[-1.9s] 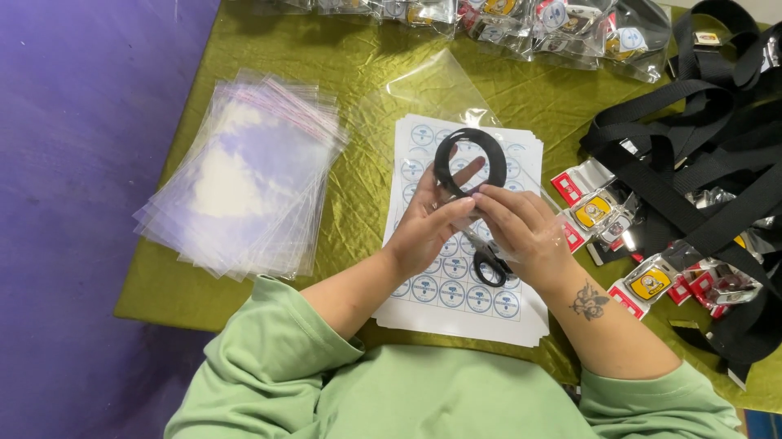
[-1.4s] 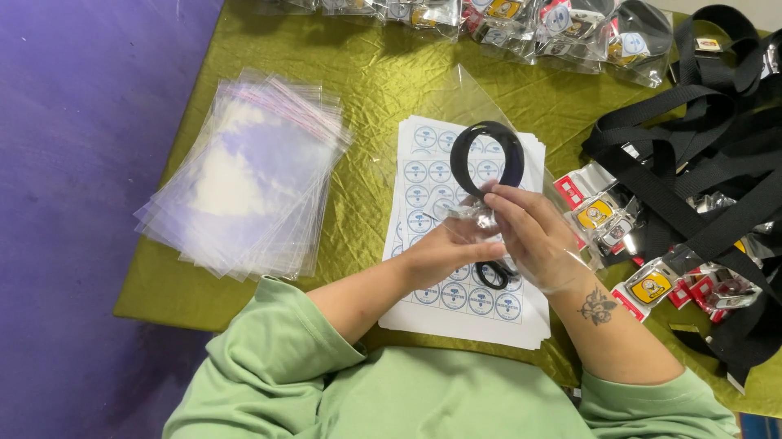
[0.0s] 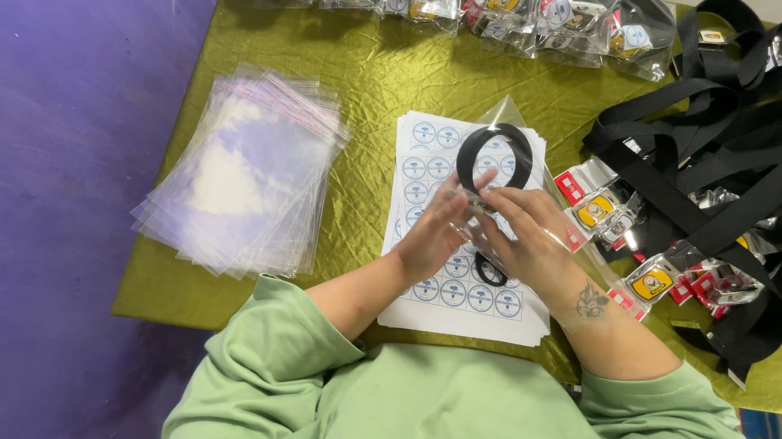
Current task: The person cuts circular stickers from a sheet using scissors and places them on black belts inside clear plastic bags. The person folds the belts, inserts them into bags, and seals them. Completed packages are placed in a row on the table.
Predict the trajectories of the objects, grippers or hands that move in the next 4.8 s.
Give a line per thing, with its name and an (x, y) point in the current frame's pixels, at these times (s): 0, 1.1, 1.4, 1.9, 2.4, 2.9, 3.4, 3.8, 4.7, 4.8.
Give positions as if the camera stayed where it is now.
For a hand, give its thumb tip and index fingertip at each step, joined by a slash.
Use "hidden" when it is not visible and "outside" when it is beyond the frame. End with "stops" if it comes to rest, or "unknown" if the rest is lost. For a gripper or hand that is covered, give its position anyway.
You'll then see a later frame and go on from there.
coiled black belt with metal buckle: (494, 165) (480, 170) (489, 162) (472, 159) (448, 143) (420, 115) (420, 105) (434, 111) stops
clear plastic bag: (511, 195) (503, 204) (503, 200) (497, 199) (482, 167) (477, 119) (477, 93) (483, 111) stops
black-handled scissors: (491, 266) (491, 266) (491, 266) (491, 266) (491, 266) (491, 266) (491, 266) (491, 266) (611, 161) (608, 162)
strip of round blue stickers: hidden hidden hidden hidden hidden (440, 202) (440, 202) (440, 202) (490, 161) (493, 168)
left hand: (465, 194)/(482, 163) (449, 181)/(464, 152) (475, 198)/(472, 173) (455, 174)/(466, 164) (443, 161)/(448, 145) (407, 134)/(413, 114) (428, 137)/(461, 147) (432, 157)/(430, 151) (445, 172)/(445, 156) (451, 176)/(450, 160)
right hand: (480, 214)/(481, 192) (471, 216)/(475, 196) (475, 209)/(480, 192) (495, 196)/(486, 173) (516, 189)/(495, 173) (575, 89)/(528, 92) (530, 40)/(502, 52) (549, 157)/(550, 153) (554, 182)/(561, 173) (543, 185)/(553, 176)

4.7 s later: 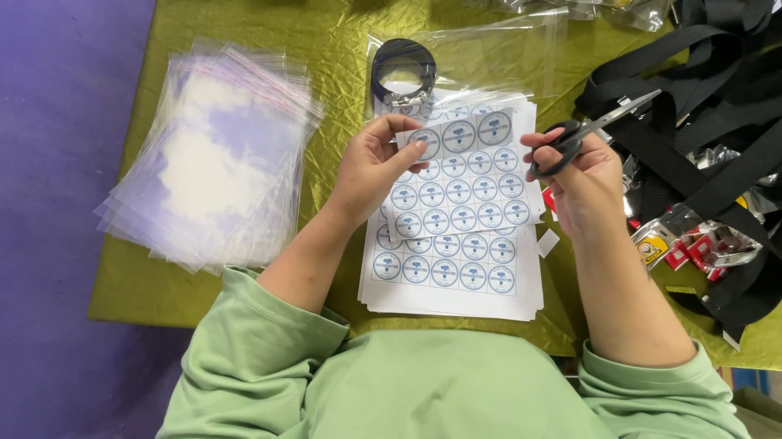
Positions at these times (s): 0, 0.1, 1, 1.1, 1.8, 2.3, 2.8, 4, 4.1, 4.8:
black-handled scissors: (579, 134) (572, 137) (432, 214) (430, 210) (444, 200) (445, 201) (447, 203) (449, 205) stops
strip of round blue stickers: (457, 135) (462, 144) (388, 135) (390, 138) (425, 162) (429, 166) (428, 166) (419, 160) stops
left hand: (422, 147)/(421, 130) (428, 152)/(427, 134) (415, 149)/(425, 153) (421, 152)/(432, 153) (451, 186)/(446, 173) (451, 195)/(446, 182) (452, 197)/(450, 187) (447, 194)/(445, 180) stops
right hand: (538, 151)/(546, 140) (526, 155)/(537, 144) (439, 270)/(428, 234) (442, 260)/(426, 229) (453, 255)/(437, 229) (454, 253)/(436, 227) (454, 253)/(438, 227) (441, 240)/(444, 234) stops

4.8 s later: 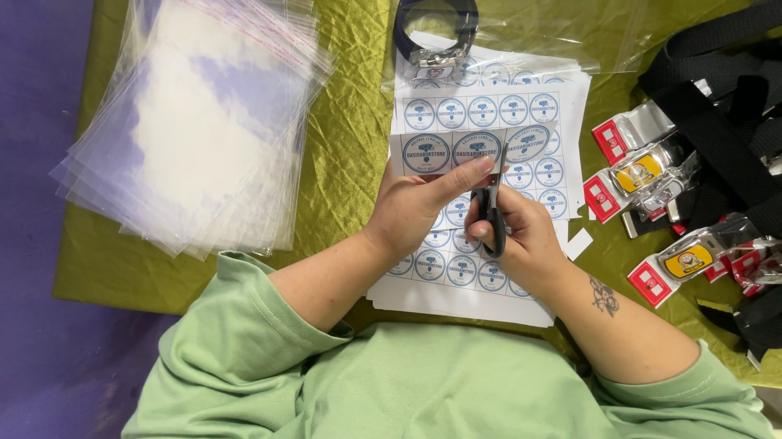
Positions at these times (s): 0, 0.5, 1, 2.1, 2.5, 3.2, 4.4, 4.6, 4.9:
coiled black belt with metal buckle: (436, 35) (436, 35) (436, 35) (436, 35) (436, 35) (436, 35) (482, 55) (480, 56) (474, 55)
clear plastic bag: (516, 38) (516, 38) (516, 38) (516, 38) (516, 38) (516, 38) (558, 71) (559, 74) (545, 67)
black-handled scissors: (494, 199) (493, 196) (497, 200) (504, 173) (518, 179) (526, 182) stops
strip of round blue stickers: (473, 150) (474, 150) (479, 157) (427, 99) (458, 118) (495, 148) (469, 162) stops
single round blue sticker: hidden hidden hidden (474, 91) (503, 120) (532, 170) (727, 96) (675, 123) (589, 89)
left hand: (485, 177)/(483, 151) (491, 172)/(482, 147) (493, 172)/(481, 154) (447, 97)/(447, 92) (473, 125)/(476, 136) (510, 176)/(495, 148) (450, 86)/(427, 47) (449, 93)/(430, 54) (441, 99)/(427, 55)
right hand: (466, 226)/(468, 221) (466, 225)/(471, 223) (470, 225)/(474, 223) (504, 194)/(518, 178) (526, 208)/(546, 180) (534, 162)/(530, 152) (742, 98)/(755, 101) (689, 123)/(693, 120) (599, 86)/(578, 82)

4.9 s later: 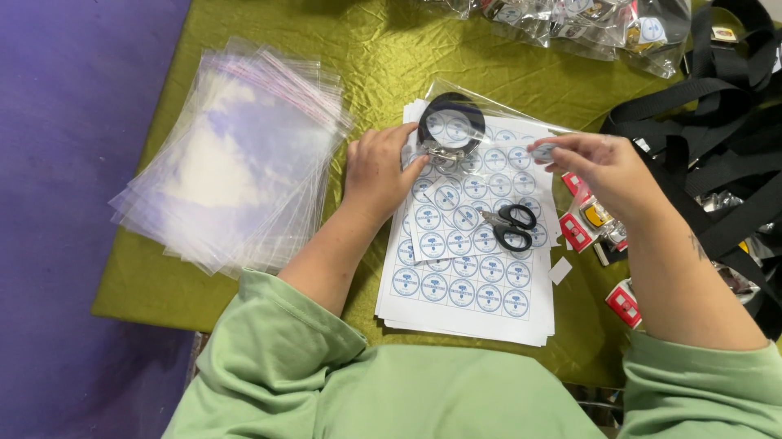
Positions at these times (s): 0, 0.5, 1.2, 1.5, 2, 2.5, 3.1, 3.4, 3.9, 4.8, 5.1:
clear plastic bag: (507, 137) (516, 145) (512, 152) (509, 152) (508, 156) stops
single round blue sticker: (544, 154) (472, 143) (445, 155) (443, 143) (432, 153) (432, 153) (422, 156) (423, 156) (420, 157) stops
left hand: (427, 159)/(414, 126) (429, 168)/(422, 134) (434, 173)/(423, 126) (433, 175)/(422, 127) (434, 176)/(425, 129) stops
right hand: (551, 151)/(535, 148) (486, 149)/(480, 142) (463, 150)/(456, 157) (463, 140)/(453, 147) (454, 153)/(448, 163) (467, 155)/(447, 157) (465, 150)/(439, 152) (467, 150)/(439, 151) (464, 146)/(436, 147) (460, 155)/(430, 154) (463, 150)/(443, 163)

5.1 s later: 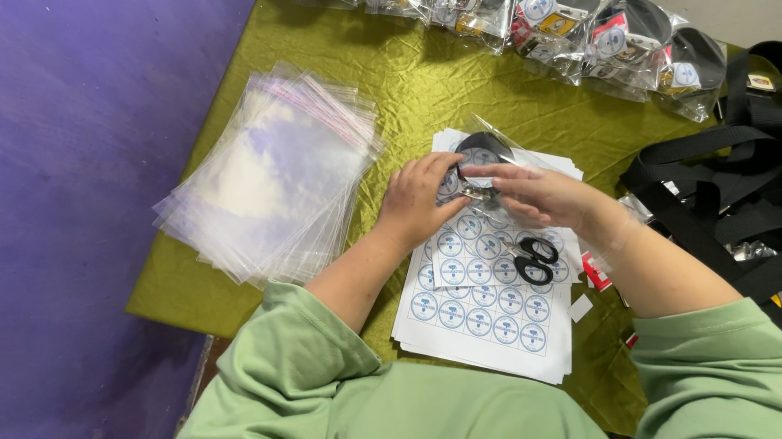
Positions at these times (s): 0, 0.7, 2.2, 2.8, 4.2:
coiled black belt with metal buckle: (483, 163) (487, 155) (495, 202) (500, 200) (516, 201)
clear plastic bag: (539, 190) (540, 146) (519, 163) (528, 164) (529, 185)
single round blue sticker: (448, 183) (475, 183) (522, 231) (528, 230) hidden
left hand: (468, 201)/(462, 158) (469, 160)/(464, 138) (464, 160)/(458, 152) (469, 145)/(466, 143) (484, 151)/(481, 152)
right hand: (497, 180)/(476, 191) (690, 180)/(699, 165) (547, 186)/(545, 188) (571, 190)/(567, 190) (592, 186)/(587, 180)

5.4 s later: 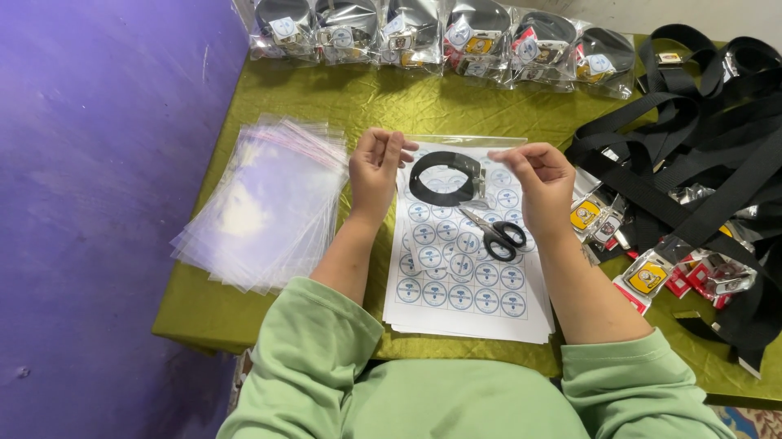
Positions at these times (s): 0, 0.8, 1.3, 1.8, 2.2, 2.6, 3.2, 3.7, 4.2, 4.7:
coiled black belt with metal buckle: (447, 179) (454, 140) (454, 157) (467, 163) (465, 165) (467, 163) (466, 161) (453, 149) (463, 158) (449, 182)
clear plastic bag: (455, 172) (471, 137) (456, 164) (464, 168) (463, 168) (463, 167) (465, 162) (453, 148) (460, 155) (450, 179)
single round blue sticker: hidden (462, 179) (439, 189) (452, 194) (448, 198) (452, 196) (449, 195) (439, 180) (449, 193) (441, 217)
left hand: (399, 133)/(400, 145) (430, 152)/(437, 134) (426, 151)/(435, 148) (441, 157)/(439, 160) (440, 165)/(434, 155) (430, 150)/(431, 142) (447, 169)/(441, 149) (430, 155)/(428, 144) (427, 154)/(425, 147) (409, 146)/(407, 147)
right hand: (506, 151)/(510, 153) (530, 151)/(529, 157) (511, 151)/(487, 159) (487, 168)/(484, 161) (482, 174)/(481, 161) (484, 175)/(483, 157) (483, 173)/(485, 154) (518, 146)/(520, 138) (492, 170)/(497, 150) (475, 188)/(476, 161)

